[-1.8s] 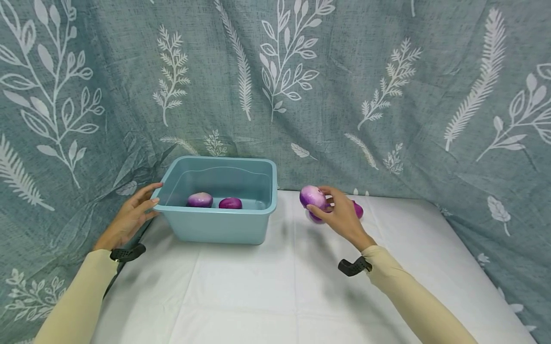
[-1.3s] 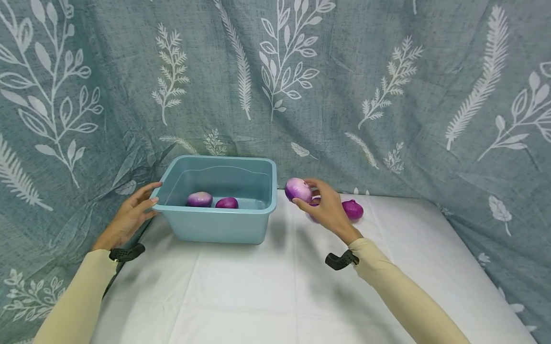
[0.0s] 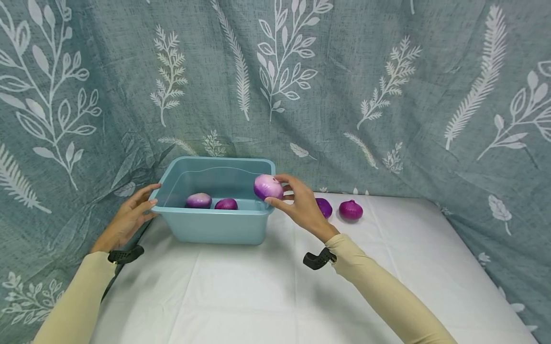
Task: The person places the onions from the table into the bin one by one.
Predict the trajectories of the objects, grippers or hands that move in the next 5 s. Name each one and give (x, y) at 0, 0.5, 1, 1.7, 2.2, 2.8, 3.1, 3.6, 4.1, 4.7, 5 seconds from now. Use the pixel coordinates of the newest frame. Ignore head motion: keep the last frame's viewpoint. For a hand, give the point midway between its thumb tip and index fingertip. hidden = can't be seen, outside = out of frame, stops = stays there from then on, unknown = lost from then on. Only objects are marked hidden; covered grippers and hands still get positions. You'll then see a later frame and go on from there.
pale purple and white onion: (268, 187) (242, 208) hidden hidden hidden hidden hidden hidden hidden hidden hidden
magenta onion: (350, 211) (350, 211) (350, 211) (350, 211) (350, 211) (351, 211) (355, 211) (356, 208) (355, 206) (342, 201) (333, 198)
right hand: (277, 189) (284, 190) (315, 192) (348, 200) (356, 204) (356, 205) (359, 205) (360, 202) (357, 200) (344, 196) (335, 194)

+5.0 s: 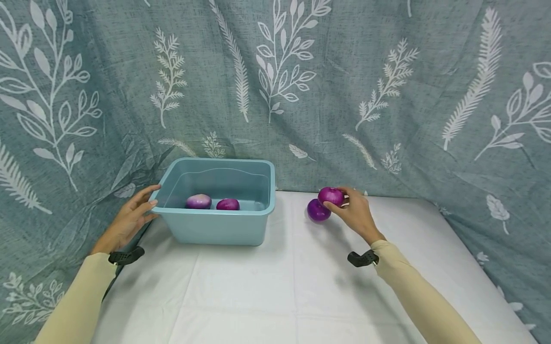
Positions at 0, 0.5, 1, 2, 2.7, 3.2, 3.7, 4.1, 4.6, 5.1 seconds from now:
magenta onion: (331, 198) (317, 195) (304, 192) (280, 191) (259, 197) hidden hidden hidden hidden hidden
right hand: (334, 195) (322, 192) (310, 189) (286, 189) (275, 192) (291, 193) (317, 197) (321, 202) (323, 206) (325, 207)

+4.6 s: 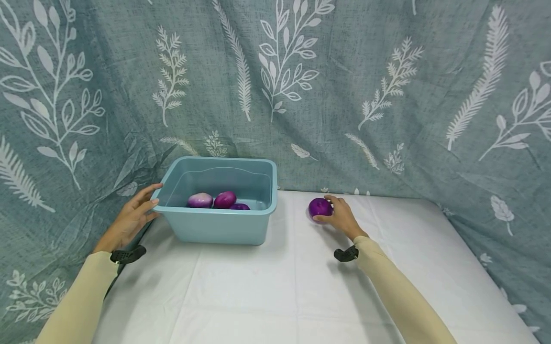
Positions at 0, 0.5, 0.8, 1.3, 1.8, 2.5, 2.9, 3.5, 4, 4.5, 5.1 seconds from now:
dark purple onion: (320, 209) (321, 208) (322, 209) (323, 207) (319, 204) (313, 196) (306, 193) (296, 188) (286, 186) (276, 186) (264, 188)
right hand: (325, 205) (327, 206) (327, 206) (328, 204) (324, 202) (319, 194) (312, 191) (304, 187) (294, 184) (284, 186) (274, 188)

